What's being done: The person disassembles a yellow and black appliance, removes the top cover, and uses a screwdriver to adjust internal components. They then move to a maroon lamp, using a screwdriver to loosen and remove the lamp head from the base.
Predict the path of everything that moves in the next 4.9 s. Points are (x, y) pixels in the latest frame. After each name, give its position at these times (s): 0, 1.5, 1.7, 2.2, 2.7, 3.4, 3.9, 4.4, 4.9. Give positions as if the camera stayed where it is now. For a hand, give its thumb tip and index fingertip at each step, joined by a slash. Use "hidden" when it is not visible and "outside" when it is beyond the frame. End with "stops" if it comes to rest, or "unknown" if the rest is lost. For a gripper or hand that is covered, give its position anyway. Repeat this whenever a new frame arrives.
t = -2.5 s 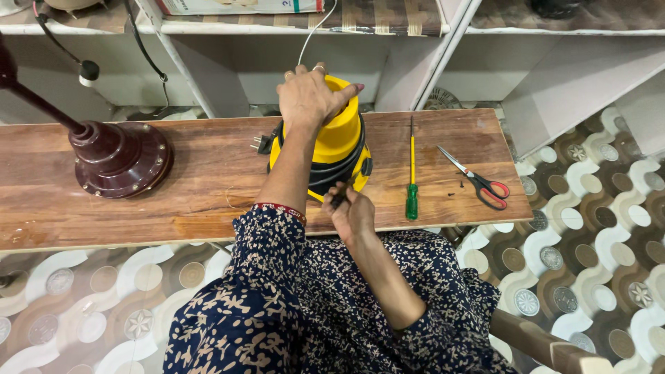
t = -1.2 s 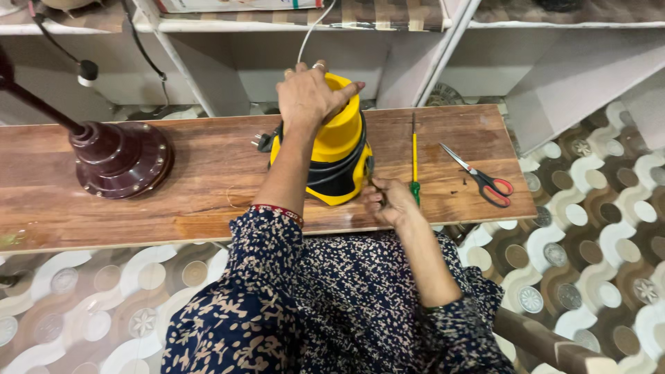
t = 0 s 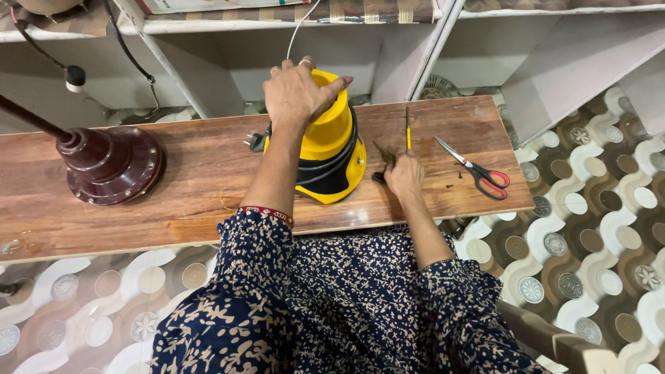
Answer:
round black control knob: (378, 178) hidden hidden hidden hidden (369, 173) (371, 160) stops
small tester screwdriver: (383, 155) (370, 150) stops
right hand: (391, 162)/(398, 159) (363, 164)/(363, 168) (365, 169)/(364, 172) (366, 169)/(370, 163) (376, 175)/(380, 169) (370, 160)/(367, 155) (382, 155)/(369, 139) (384, 158)/(374, 150) (373, 154)/(372, 154)

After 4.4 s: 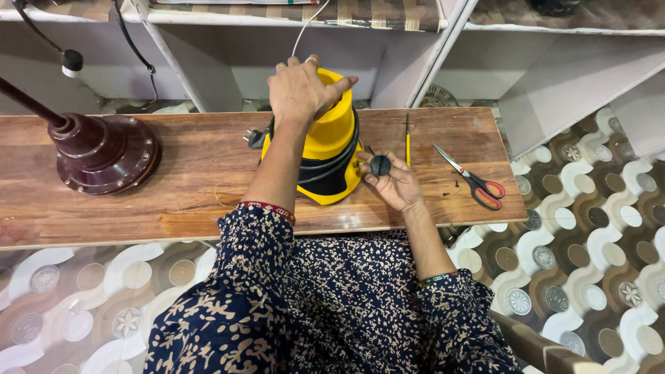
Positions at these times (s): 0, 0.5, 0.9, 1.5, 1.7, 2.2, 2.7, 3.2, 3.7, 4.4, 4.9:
yellow and black mixer base: (323, 146) (324, 147) (324, 147) (324, 147) (322, 147) (323, 148) (321, 147) (321, 146) (320, 142) (303, 147) (300, 145)
round black control knob: (380, 165) (371, 165) (370, 164) (364, 167) (362, 167) (360, 167) (359, 166) (361, 164) (349, 159) stops
left hand: (356, 81)/(313, 65) (356, 81)/(313, 66) (356, 80)/(313, 65) (356, 80)/(312, 67) (356, 80)/(312, 66) (356, 83)/(313, 67) (355, 82)/(312, 64) (349, 75)/(307, 61) (338, 70)/(308, 63) (338, 108)/(288, 66) (330, 83)/(288, 67)
right hand: (387, 163)/(378, 154) (375, 158)/(374, 158) (372, 156)/(374, 160) (366, 157)/(369, 159) (365, 158)/(369, 159) (360, 160)/(367, 162) (360, 159)/(365, 166) (354, 173)/(364, 162) (340, 182)/(364, 147) (338, 185)/(349, 146) (346, 174)/(354, 148)

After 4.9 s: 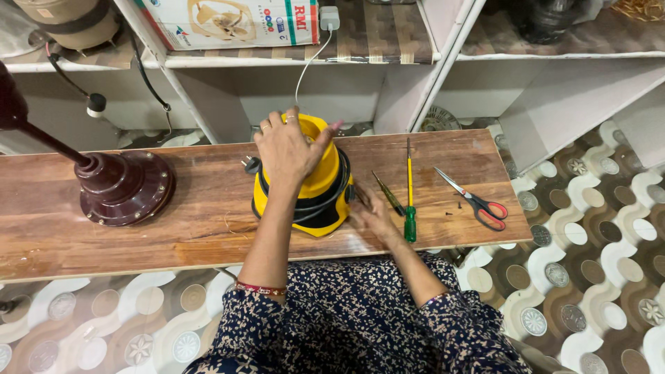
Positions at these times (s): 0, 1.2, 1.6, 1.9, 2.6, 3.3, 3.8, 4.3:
yellow and black mixer base: (306, 181) (302, 178) (299, 176) (293, 178) (250, 188) (210, 209) (202, 213) (207, 213)
maroon lamp-like fixture: (112, 179) (112, 179) (112, 179) (112, 179) (109, 180) (107, 83) (315, 145) (341, 179)
left hand: (332, 127)/(293, 113) (253, 172)/(245, 173) (248, 167)/(237, 165) (204, 160)/(171, 149) (46, 118)/(44, 123) outside (310, 79)/(307, 89) (350, 138)/(352, 142)
right hand: (350, 205)/(357, 180) (329, 227)/(354, 185) (329, 217)/(348, 170) (333, 220)/(342, 165) (296, 230)/(295, 178) (261, 248)/(266, 200) (268, 254)/(267, 224) (361, 215)/(365, 219)

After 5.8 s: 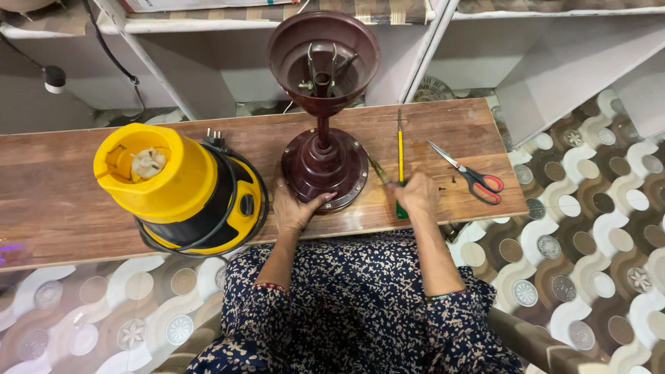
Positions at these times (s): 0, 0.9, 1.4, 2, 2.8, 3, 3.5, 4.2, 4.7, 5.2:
small tester screwdriver: (379, 170) (379, 168) (398, 153) (380, 160) (371, 170) stops
left hand: (332, 195)/(279, 167) (328, 189)/(275, 164) (330, 190)/(280, 166) (331, 191)/(278, 166) (357, 176)/(313, 133) (354, 180)/(309, 139) stops
right hand: (388, 185)/(410, 184) (375, 185)/(388, 173) (397, 147)/(404, 142) (381, 151)/(386, 142) (384, 132)/(380, 154) (393, 136)/(389, 164) (384, 136)/(385, 166) (383, 142)/(370, 160) (409, 131)/(394, 156) (403, 131)/(392, 158)

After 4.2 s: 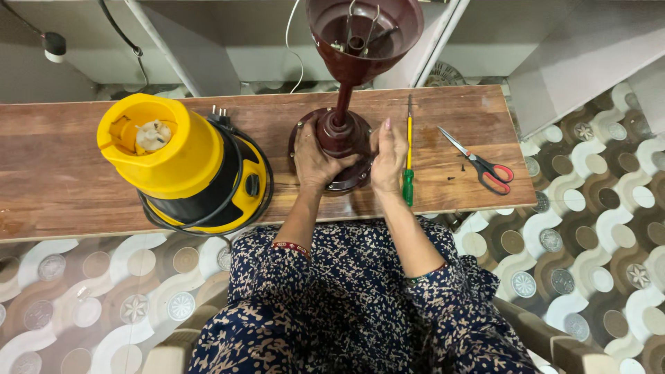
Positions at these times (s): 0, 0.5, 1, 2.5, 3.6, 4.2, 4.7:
small tester screwdriver: (380, 157) (382, 155) (380, 155) (385, 158) (386, 196) stops
green-handled yellow screwdriver: (409, 160) (409, 160) (409, 160) (409, 160) (425, 87) (408, 105) (397, 106)
left hand: (358, 157)/(316, 117) (359, 159)/(312, 119) (359, 160)/(315, 119) (351, 164)/(290, 132) (333, 166)/(301, 146) (349, 166)/(359, 149) (372, 148)/(377, 136)
right hand: (393, 123)/(378, 142) (420, 113)/(402, 139) (414, 114)/(400, 142) (381, 149)/(393, 134) (446, 88)/(458, 78) (425, 69)/(423, 44) (408, 71)/(409, 45)

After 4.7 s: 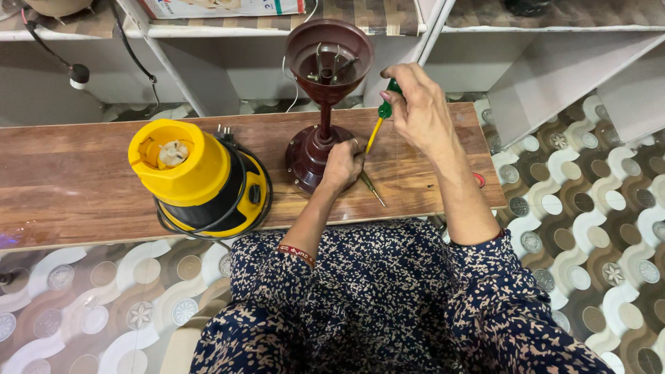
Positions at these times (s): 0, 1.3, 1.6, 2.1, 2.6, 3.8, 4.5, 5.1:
maroon lamp-like fixture: (324, 140) (327, 140) (329, 139) (334, 138) (332, 136) (334, 143) (337, 144) (331, 144)
green-handled yellow screwdriver: (379, 121) (379, 120) (381, 121) (393, 121) (389, 120) (397, 133) (382, 147) (394, 128)
left hand: (364, 156)/(368, 146) (363, 152)/(368, 144) (362, 150)/(369, 145) (354, 148)/(314, 120) (358, 97)/(352, 102) (359, 170)/(303, 127) (350, 183)/(304, 137) (350, 179)/(296, 141)
right hand: (388, 93)/(388, 73) (381, 94)/(386, 74) (380, 98)/(397, 86) (418, 62)/(404, 81) (418, 65)/(406, 90) (429, 80)/(420, 105) (402, 106)/(405, 135) (434, 71)/(421, 92)

